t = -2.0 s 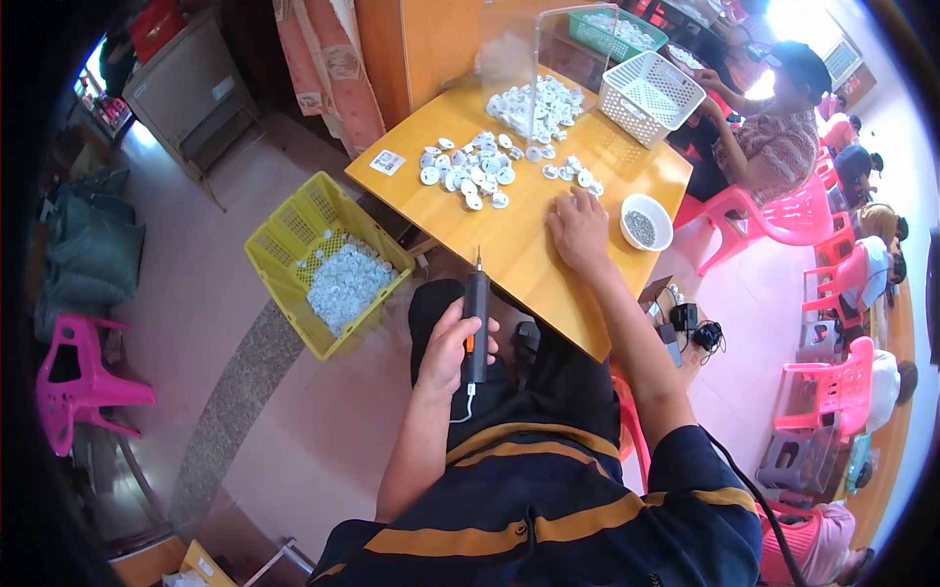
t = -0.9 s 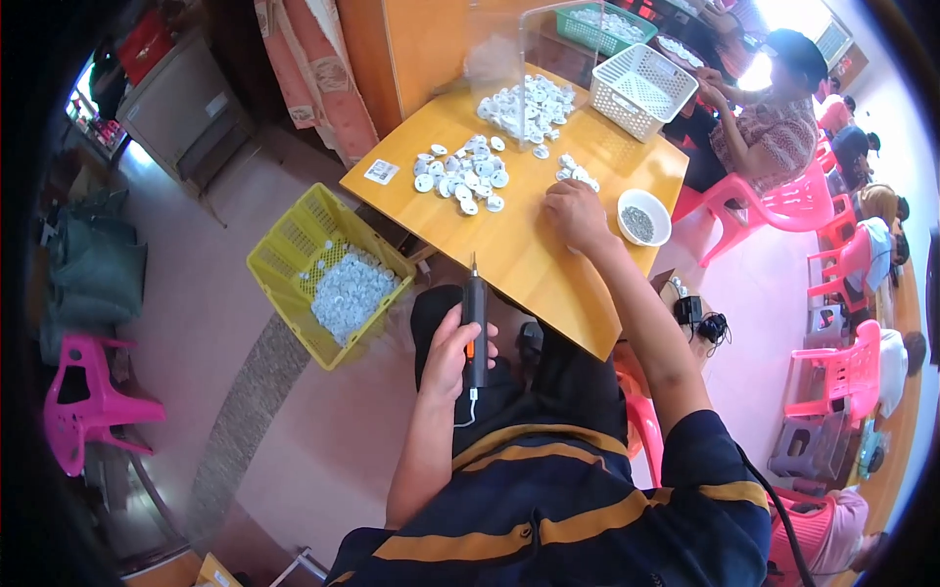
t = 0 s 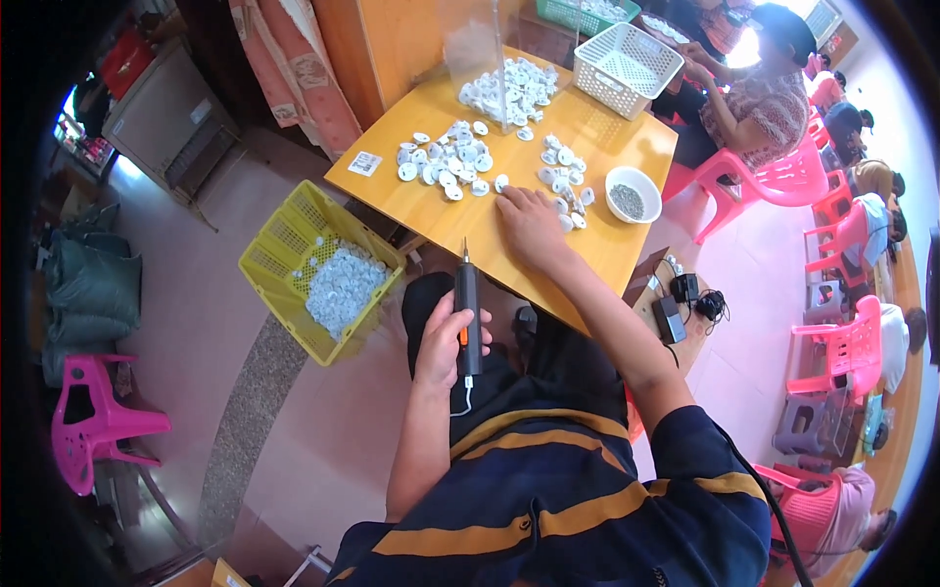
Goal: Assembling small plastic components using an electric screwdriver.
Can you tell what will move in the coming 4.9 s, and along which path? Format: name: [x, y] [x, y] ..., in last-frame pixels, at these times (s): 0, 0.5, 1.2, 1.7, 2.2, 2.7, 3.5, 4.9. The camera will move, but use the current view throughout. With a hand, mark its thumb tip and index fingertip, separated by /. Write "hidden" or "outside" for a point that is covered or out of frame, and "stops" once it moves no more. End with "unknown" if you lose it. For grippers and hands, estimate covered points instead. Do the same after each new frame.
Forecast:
black electric screwdriver: [475, 319] [481, 321] [492, 324] [491, 326] [500, 327] [511, 331] [510, 332] [504, 329]
round white plastic cap: [501, 183] [484, 169] stops
tiny metal screw: hidden hidden hidden hidden [540, 235] [532, 252] [533, 252] [521, 245]
right hand: [510, 220]/[502, 200] [556, 198]/[552, 178] [623, 191]/[625, 190] [617, 175]/[616, 178] [546, 234]/[547, 231] [540, 239]/[539, 234] [540, 242]/[537, 236] [566, 218]/[569, 207]

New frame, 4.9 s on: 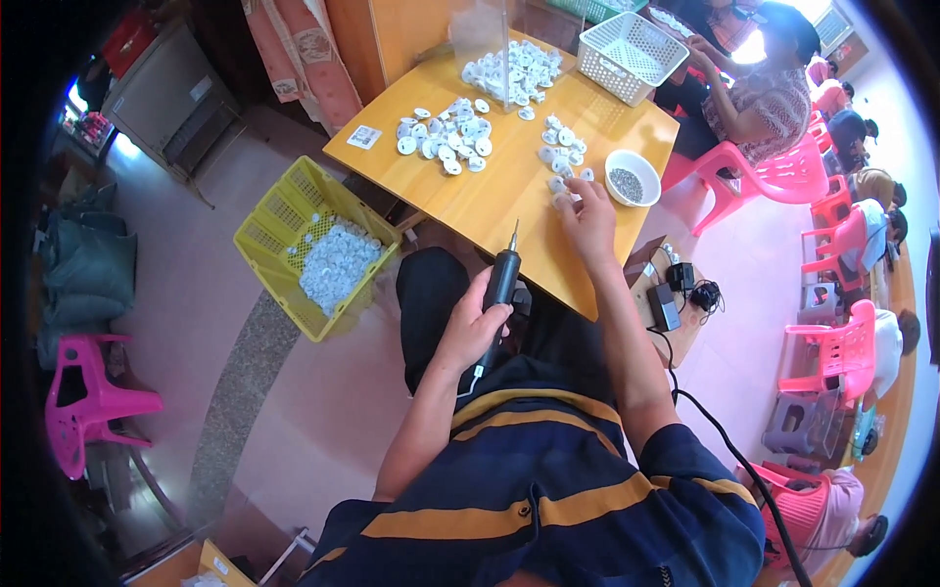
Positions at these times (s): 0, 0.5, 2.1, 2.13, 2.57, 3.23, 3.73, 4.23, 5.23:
round white plastic cap: [562, 201] [556, 211] [533, 222] stops
right hand: [565, 198]/[568, 187] [550, 210]/[552, 202] [533, 225]/[528, 216] [533, 225]/[528, 217] [531, 229]/[525, 220] stops

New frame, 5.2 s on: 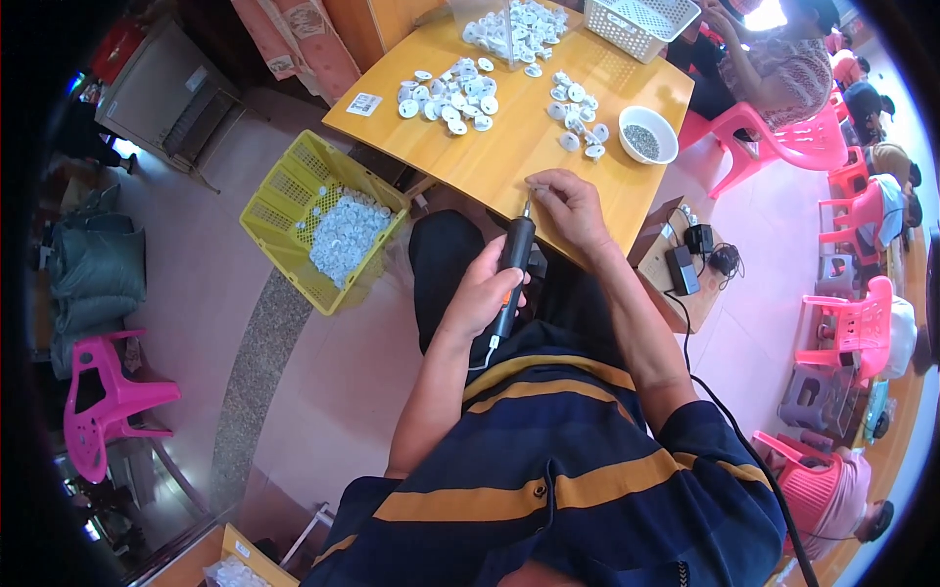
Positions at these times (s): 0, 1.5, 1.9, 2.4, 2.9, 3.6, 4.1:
black electric screwdriver: [511, 276] [515, 269] [488, 261] [483, 260] [491, 263] stops
round white plastic cap: [539, 186] [540, 179] [506, 158] hidden hidden hidden hidden
left hand: [522, 272]/[524, 240] [516, 262]/[527, 236] [489, 251]/[500, 229] [484, 249]/[493, 231] [493, 253]/[500, 232] stops
right hand: [539, 192]/[533, 182] [538, 183]/[531, 171] [506, 159]/[514, 147] [577, 110]/[580, 106] [633, 138]/[637, 137] [627, 131]/[636, 132] [622, 121]/[623, 120]

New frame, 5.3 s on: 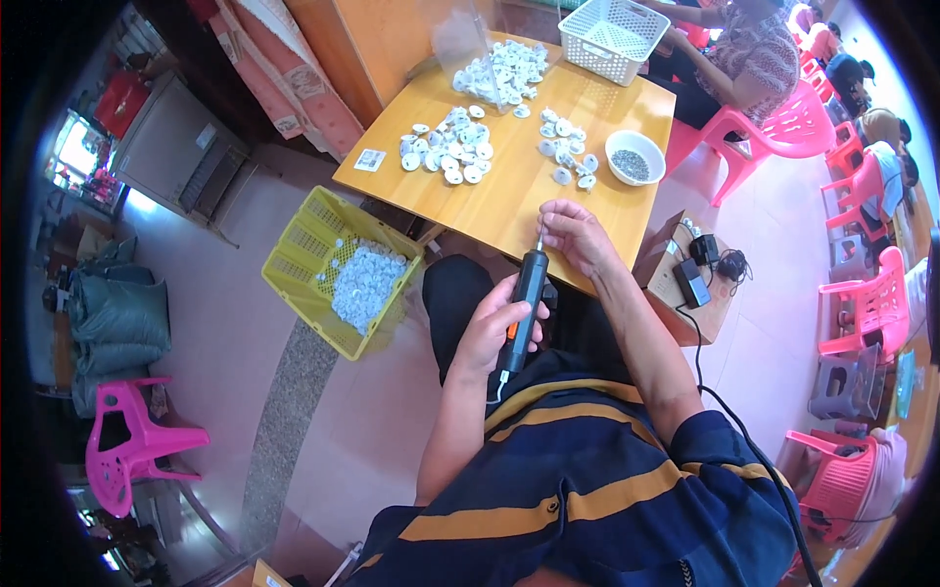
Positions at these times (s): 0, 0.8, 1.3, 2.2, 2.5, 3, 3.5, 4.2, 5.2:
round white plastic cap: [586, 182] [588, 179] [585, 186] [560, 216] [556, 218] [554, 221] [553, 221] stops
right hand: [548, 215]/[543, 208] [586, 179]/[597, 173] [585, 184]/[590, 180] [558, 213]/[554, 203] [555, 216]/[547, 208] [554, 218]/[545, 213] [552, 220]/[543, 218] [551, 226]/[541, 223] [552, 231]/[540, 221]

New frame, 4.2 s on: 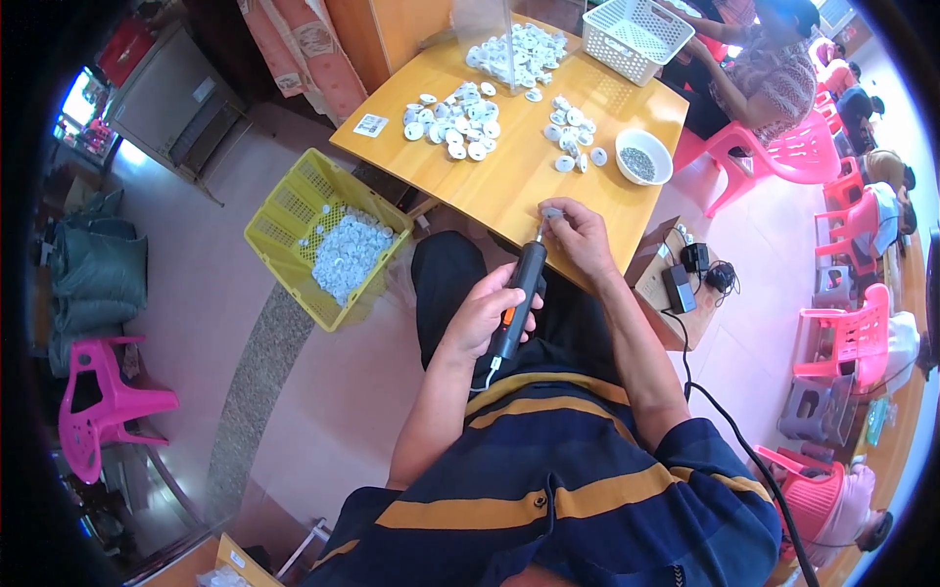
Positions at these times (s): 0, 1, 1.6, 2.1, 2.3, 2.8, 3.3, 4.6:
black electric screwdriver: [520, 299] [514, 299] [513, 299] [511, 300] [511, 299] [496, 285] hidden [493, 283]
round white plastic cap: [552, 213] [548, 214] [545, 215] [542, 215] [542, 214] [533, 199] hidden hidden
left hand: [521, 292]/[534, 270] [520, 292]/[528, 264] [519, 295]/[527, 266] [518, 296]/[523, 264] [519, 295]/[523, 265] [494, 277]/[509, 256] unknown
right hand: [550, 214]/[541, 210] [550, 219]/[539, 207] [549, 221]/[539, 209] [548, 221]/[536, 210] [547, 221]/[536, 210] [532, 199]/[532, 194] [522, 149]/[527, 130] [621, 156]/[625, 158]

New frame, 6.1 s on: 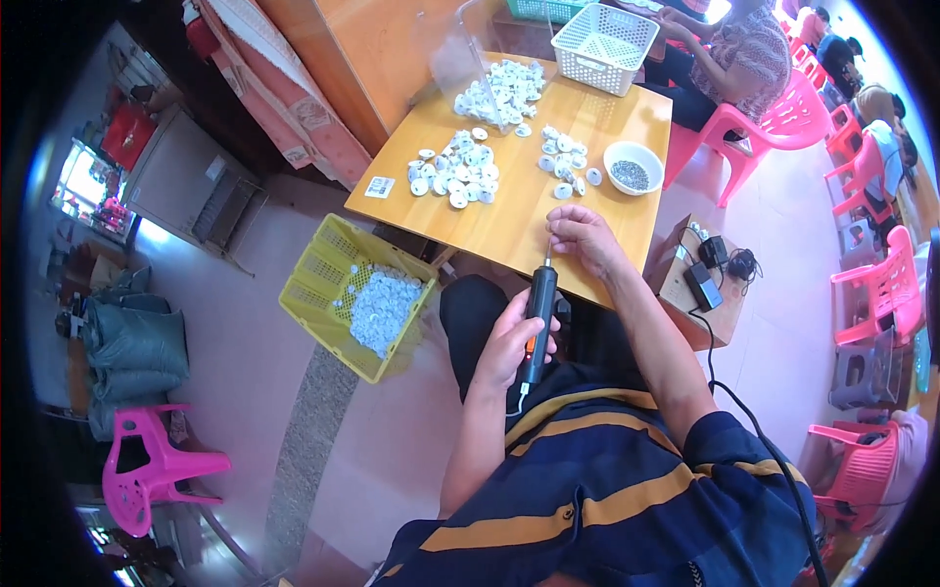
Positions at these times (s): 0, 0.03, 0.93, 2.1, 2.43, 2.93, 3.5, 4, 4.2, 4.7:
round white plastic cap: [562, 191] [562, 191] [562, 191] [560, 197] [552, 216] [548, 220] [538, 228] stops
tiny metal screw: [551, 235] [551, 236] [550, 245] [531, 235] [534, 236] [536, 239] [536, 236] hidden hidden hidden
right hand: [554, 224]/[552, 218] [553, 224]/[551, 218] [550, 238]/[546, 234] [563, 198]/[560, 187] [551, 212]/[544, 203] [548, 217]/[541, 210] [542, 230]/[533, 221] stops

